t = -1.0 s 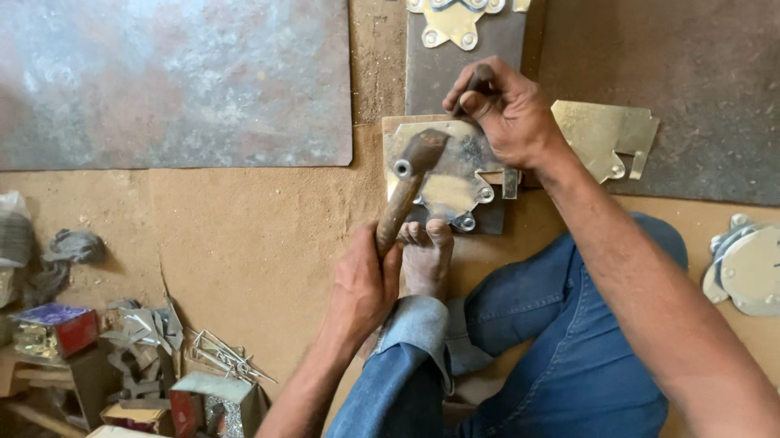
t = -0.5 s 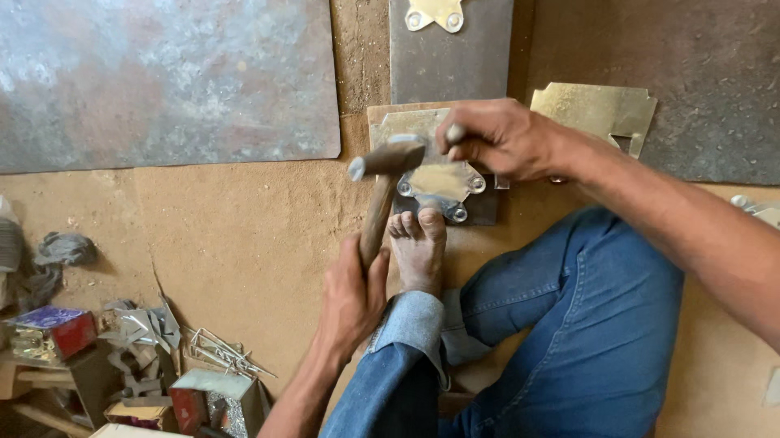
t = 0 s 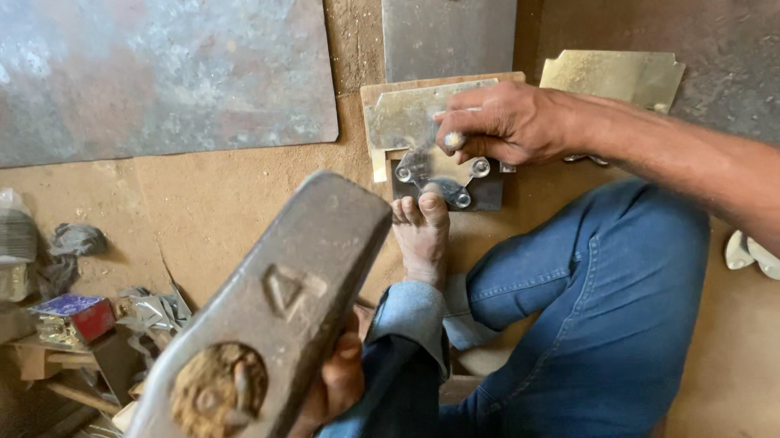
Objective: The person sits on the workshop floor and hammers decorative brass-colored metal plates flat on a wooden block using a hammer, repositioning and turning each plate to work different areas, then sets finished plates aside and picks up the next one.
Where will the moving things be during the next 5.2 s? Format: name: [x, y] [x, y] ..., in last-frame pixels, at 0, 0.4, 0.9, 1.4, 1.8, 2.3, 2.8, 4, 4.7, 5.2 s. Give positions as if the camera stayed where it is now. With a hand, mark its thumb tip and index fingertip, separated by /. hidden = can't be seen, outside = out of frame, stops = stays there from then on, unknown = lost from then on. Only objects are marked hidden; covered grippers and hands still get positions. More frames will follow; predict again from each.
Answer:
wooden-handled steel hammer: [262, 335] [297, 272] [399, 190] [367, 219] [387, 193] [401, 176] [408, 180] [399, 177] [396, 170] [390, 180]
dark steel punch: [452, 141] [450, 141] [448, 139] [445, 137] [449, 131] hidden hidden hidden hidden [445, 100]
left hand: [335, 303]/[339, 287] [369, 281]/[356, 252] [379, 267]/[362, 247] [379, 258]/[360, 237] [378, 253]/[362, 229] [382, 250]/[362, 222] [382, 250]/[365, 233] [386, 239]/[366, 216] [386, 231]/[364, 211] [389, 226]/[371, 203]
right hand: [461, 160]/[449, 147] [459, 159]/[441, 145] [460, 156]/[439, 142] [456, 148]/[434, 136] [453, 152]/[441, 135] [448, 145]/[426, 126] [444, 143]/[433, 125] [439, 122]/[419, 109] [444, 115]/[426, 100] [443, 109]/[423, 90]

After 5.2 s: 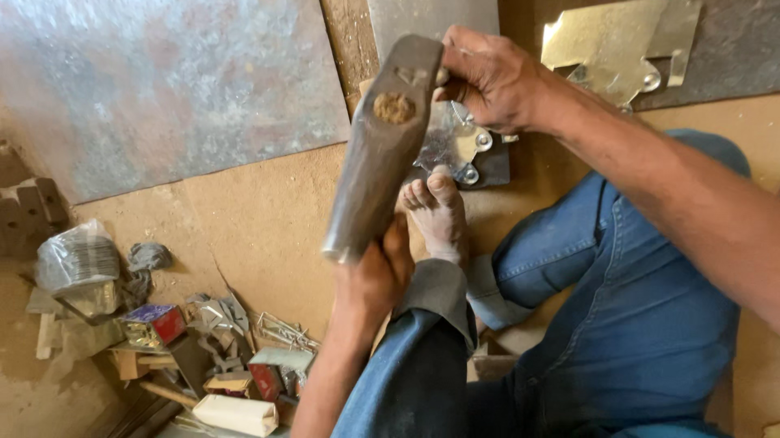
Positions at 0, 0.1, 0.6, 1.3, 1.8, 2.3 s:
wooden-handled steel hammer: [380, 158] [395, 136] [373, 233] [376, 241] stops
dark steel punch: [441, 80] hidden hidden hidden [482, 15] [480, 47]
small green and white paper packet: hidden hidden hidden outside outside [325, 200]
left hand: [399, 207]/[380, 187] [396, 214]/[379, 199] [384, 243]/[370, 243] outside outside [355, 231]/[320, 223]
right hand: [442, 89]/[417, 74] [446, 88]/[428, 78] [445, 116]/[452, 143] [437, 18]/[434, 38] [470, 21]/[469, 20] [467, 69]/[467, 62]

